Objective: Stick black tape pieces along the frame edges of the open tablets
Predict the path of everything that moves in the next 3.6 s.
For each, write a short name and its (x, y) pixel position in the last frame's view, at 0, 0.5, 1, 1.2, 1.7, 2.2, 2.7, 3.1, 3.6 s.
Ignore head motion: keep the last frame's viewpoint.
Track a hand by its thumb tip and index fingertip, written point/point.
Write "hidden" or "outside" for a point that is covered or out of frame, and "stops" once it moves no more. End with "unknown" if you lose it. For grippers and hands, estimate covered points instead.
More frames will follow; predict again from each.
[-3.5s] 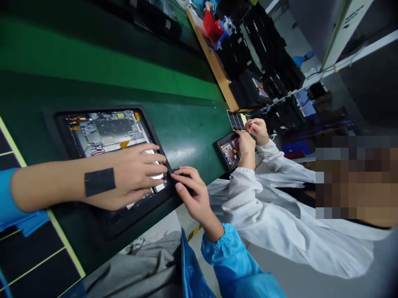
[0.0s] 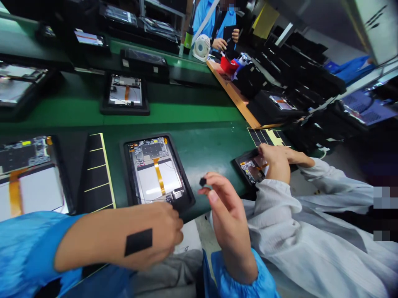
black tape piece: (203, 181) (195, 174) (191, 170) (191, 173) (187, 176) (173, 169) stops
black tape piece: (139, 242) (144, 148) (141, 165) (140, 172) (146, 170) (145, 160) (149, 158) (152, 157) (156, 156)
left hand: (171, 237)/(162, 240) (174, 156)/(176, 166) unknown
right hand: (208, 192)/(205, 185) (184, 191)/(183, 172) (184, 192)/(190, 170) (184, 193)/(191, 172) (183, 196)/(184, 176) (175, 172)/(175, 171) stops

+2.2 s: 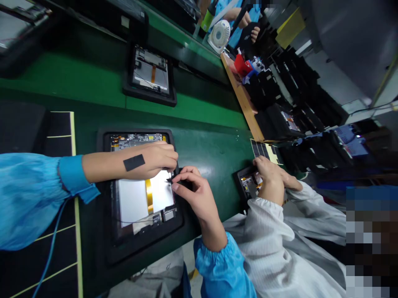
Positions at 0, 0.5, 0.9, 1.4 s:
black tape piece: (134, 162) (141, 159) (144, 159) (149, 156)
left hand: (167, 162)/(166, 174) (167, 159)/(169, 173) (166, 163)/(168, 174) (174, 169)/(168, 172)

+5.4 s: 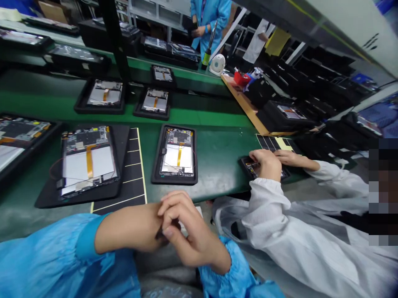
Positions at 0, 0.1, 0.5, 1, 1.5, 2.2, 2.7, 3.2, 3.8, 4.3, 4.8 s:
black tape piece: (160, 233) (196, 215) (219, 163) (213, 158) (211, 157) (213, 158) (188, 156) (185, 159) (186, 163) (187, 158) (187, 158)
right hand: (168, 228)/(165, 232) (202, 207)/(198, 202) (199, 179)/(218, 165) (197, 176)/(212, 161) (196, 170)/(209, 158) (199, 174)/(210, 160) (186, 177)/(184, 157) (189, 172)/(182, 158) (186, 176)/(181, 166) (188, 172)/(185, 159) (186, 172)/(184, 157)

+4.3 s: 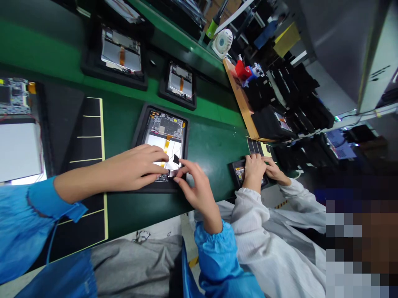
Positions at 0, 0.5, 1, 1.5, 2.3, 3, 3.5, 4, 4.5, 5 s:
black tape piece: (177, 159) (176, 159) (190, 161) (194, 170) (183, 180) (202, 167) (182, 171) (176, 172) stops
left hand: (162, 173)/(168, 176) (161, 172)/(168, 177) (161, 172)/(167, 175) (166, 179)/(175, 174) (184, 178)/(178, 177) (165, 173)/(163, 162) (164, 177)/(170, 169) (167, 175)/(169, 167) stops
right hand: (175, 178)/(173, 161) (172, 176)/(173, 158) (177, 175)/(192, 162) (205, 186)/(195, 171) (198, 192)/(184, 183) (206, 188)/(202, 169) (197, 187)/(181, 170) (190, 184)/(174, 174) (189, 186)/(175, 174) (185, 187)/(174, 174)

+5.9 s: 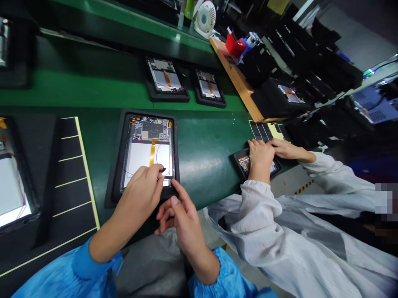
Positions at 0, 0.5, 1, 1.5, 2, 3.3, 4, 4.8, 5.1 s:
left hand: (161, 175)/(163, 171) (153, 179)/(156, 172) (152, 182)/(158, 178) (151, 181)/(158, 176) (153, 183)/(162, 180) (153, 184)/(165, 180) (152, 188)/(163, 179) (158, 189)/(160, 192) (170, 162)/(173, 165)
right hand: (171, 194)/(168, 179) (169, 184)/(158, 181) (166, 177)/(162, 180) (167, 176)/(161, 180) (168, 176)/(162, 181) (173, 189)/(169, 178) (172, 181)/(167, 175) (172, 207)/(164, 212) (190, 180)/(195, 163)

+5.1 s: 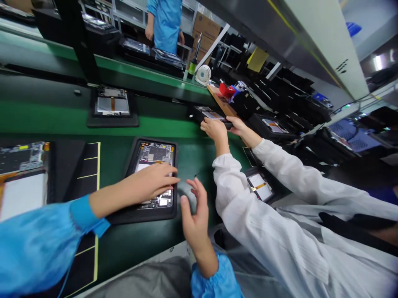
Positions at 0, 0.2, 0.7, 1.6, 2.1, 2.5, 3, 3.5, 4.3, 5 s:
left hand: (169, 182)/(172, 185) (175, 173)/(169, 178) (170, 177)/(172, 190) (168, 174)/(166, 184) (168, 170)/(169, 180) (164, 166)/(164, 173) (161, 177)/(164, 186) (171, 171)/(170, 175) (166, 168)/(165, 181) (163, 174)/(163, 183)
right hand: (187, 199)/(192, 182) (173, 202)/(174, 182) (169, 210)/(168, 188) (167, 210)/(162, 197) (167, 180)/(172, 183) (174, 182)/(176, 177) (173, 202)/(170, 187) (158, 215)/(168, 186) (163, 212)/(165, 189) (162, 215)/(163, 191)

